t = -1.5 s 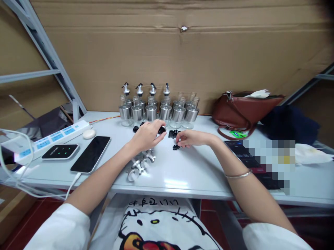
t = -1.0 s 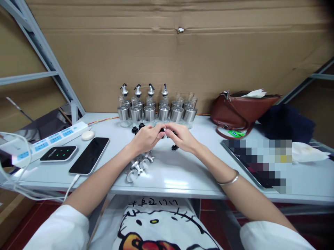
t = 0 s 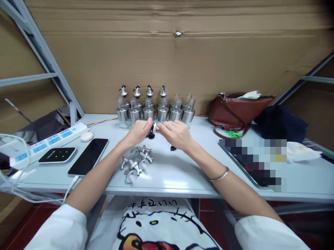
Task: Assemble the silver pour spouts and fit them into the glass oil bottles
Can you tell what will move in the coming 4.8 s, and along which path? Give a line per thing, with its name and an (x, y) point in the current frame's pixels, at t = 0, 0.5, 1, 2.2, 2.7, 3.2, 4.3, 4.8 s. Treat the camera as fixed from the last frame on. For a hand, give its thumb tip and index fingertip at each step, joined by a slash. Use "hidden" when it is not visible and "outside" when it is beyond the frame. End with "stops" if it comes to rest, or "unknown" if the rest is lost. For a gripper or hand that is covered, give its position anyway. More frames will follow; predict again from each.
silver pour spout: (155, 128) (161, 129) (162, 126) (179, 111) (178, 111) (162, 127) hidden hidden
black rubber stopper: (151, 133) (157, 130) (158, 127) hidden hidden hidden hidden hidden
left hand: (154, 117)/(146, 133) (160, 121)/(155, 136) (159, 123)/(158, 129) (131, 126)/(133, 126) (131, 125)/(134, 124) (133, 127)/(135, 125) (137, 127)/(137, 126) (136, 127)/(137, 127)
right hand: (156, 131)/(159, 132) (163, 131)/(162, 129) (163, 126)/(166, 131) (179, 113)/(177, 118) (177, 114)/(176, 118) (166, 131)/(166, 128) unknown

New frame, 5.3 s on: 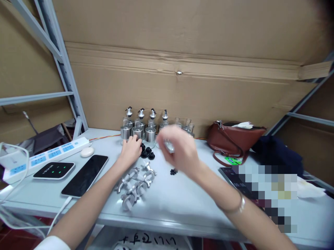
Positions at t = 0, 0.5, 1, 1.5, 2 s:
glass oil bottle with steel sleeve: (164, 124) (165, 126) (173, 106) (169, 159) (163, 202)
silver pour spout: (165, 115) (167, 114) (190, 89) (171, 135) (172, 149)
black spout lever: hidden hidden hidden (169, 126) (169, 138)
left hand: (140, 146)/(140, 145) (147, 147)/(148, 146) (152, 146)/(152, 137) (181, 171)/(172, 144) (145, 211)/(178, 199)

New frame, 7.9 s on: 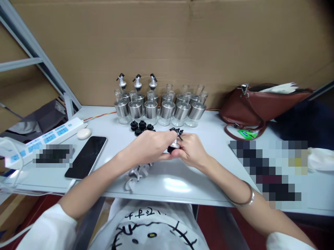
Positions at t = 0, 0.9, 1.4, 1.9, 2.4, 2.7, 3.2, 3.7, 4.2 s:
silver pour spout: (174, 143) (178, 146) (163, 133) (159, 132) (163, 136) (162, 136) (164, 136) (169, 140) (166, 141)
black spout lever: (179, 135) (179, 140) (187, 132) (186, 138) (182, 136) hidden hidden hidden hidden
black rubber stopper: (170, 149) (170, 157) (158, 141) (156, 138) (159, 142) (155, 137) (158, 137) hidden hidden
left hand: (179, 153)/(170, 144) (179, 160)/(175, 154) (167, 142)/(164, 136) (164, 140)/(161, 132) (162, 134)/(160, 137) (159, 122)/(160, 134) (163, 122)/(162, 133) (175, 146)/(169, 135) (165, 134)/(167, 135)
right hand: (174, 154)/(178, 152) (184, 139)/(173, 141) (189, 129)/(189, 130) (189, 128)/(189, 137) (188, 122)/(185, 129) (171, 143)/(171, 142) (173, 139)/(170, 141) (178, 136)/(176, 140) (175, 136)/(175, 143)

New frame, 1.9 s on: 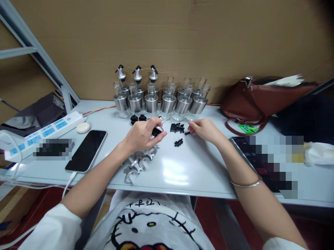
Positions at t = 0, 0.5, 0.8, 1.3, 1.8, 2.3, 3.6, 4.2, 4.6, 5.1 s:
silver pour spout: (160, 126) (164, 129) (162, 130) (164, 129) (169, 133) (167, 135) (155, 122) (157, 123) (159, 125) (160, 125)
black rubber stopper: (156, 131) (160, 135) (156, 130) (158, 130) hidden hidden (147, 126) (148, 127) stops
left hand: (164, 133)/(161, 126) (163, 127)/(161, 131) (160, 115)/(161, 127) (164, 115)/(162, 126) (176, 139)/(170, 128) (165, 127)/(167, 129) (152, 121)/(155, 121) (153, 123)/(156, 123) (155, 124)/(158, 124) (156, 125)/(158, 125)
right hand: (189, 123)/(190, 132) (189, 116)/(186, 123) (172, 136)/(171, 136) (174, 132)/(171, 135) (178, 129)/(176, 134) (176, 130)/(175, 137) (184, 146)/(181, 141) (181, 149)/(176, 142) (174, 152)/(171, 144) (173, 147)/(172, 146)

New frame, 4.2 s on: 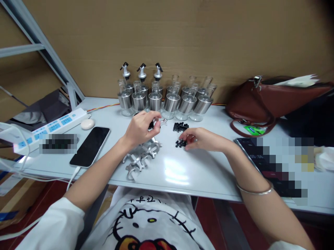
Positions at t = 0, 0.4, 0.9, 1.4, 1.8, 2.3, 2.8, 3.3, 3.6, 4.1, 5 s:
silver pour spout: (161, 122) (163, 123) (164, 123) (163, 124) (163, 125) (165, 125) (169, 135) (166, 137) (167, 134) (167, 136) (181, 118)
black rubber stopper: (152, 125) (153, 126) (153, 127) (153, 127) (153, 128) (155, 129) hidden hidden hidden (161, 136) (143, 109)
left hand: (157, 121)/(161, 121) (159, 122)/(162, 122) (160, 123)/(162, 124) (160, 124)/(162, 124) (160, 124)/(162, 124) (161, 125)/(162, 126) (165, 124)/(164, 128) (166, 121)/(169, 123) (164, 122)/(170, 122) (161, 128)/(169, 131) (143, 102)/(142, 103)
right hand: (184, 148)/(179, 142) (177, 151)/(174, 143) (176, 146)/(175, 145) (182, 146)/(181, 147) (189, 141)/(184, 141) (191, 148)/(184, 143) (174, 136)/(173, 130) (167, 139)/(174, 141) (171, 136)/(176, 146) (170, 129)/(178, 147) (184, 126)/(177, 117)

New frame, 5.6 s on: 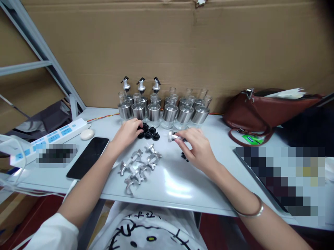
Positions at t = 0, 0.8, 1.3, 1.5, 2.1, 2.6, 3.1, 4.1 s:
silver pour spout: (172, 136) (146, 153) hidden hidden hidden hidden hidden hidden
pile of silver pour spouts: (139, 168) (138, 168) (144, 159) (144, 158) (142, 161) stops
glass oil bottle with pour spout: (156, 99) (156, 99) (156, 99) (156, 99) (156, 99) (156, 100) (176, 42) (183, 159)
left hand: (142, 129)/(142, 129) (143, 165)/(135, 129) (148, 180)/(146, 148) (149, 179)/(146, 148) (218, 222)/(226, 206) (209, 222)/(221, 206) (215, 207)/(222, 189) (182, 153)/(192, 162)
right hand: (177, 139)/(174, 137) (146, 155)/(145, 148) (140, 171)/(142, 142) (139, 171)/(142, 141) (164, 86)/(165, 77) (151, 95)/(153, 85) outside (174, 114)/(181, 116)

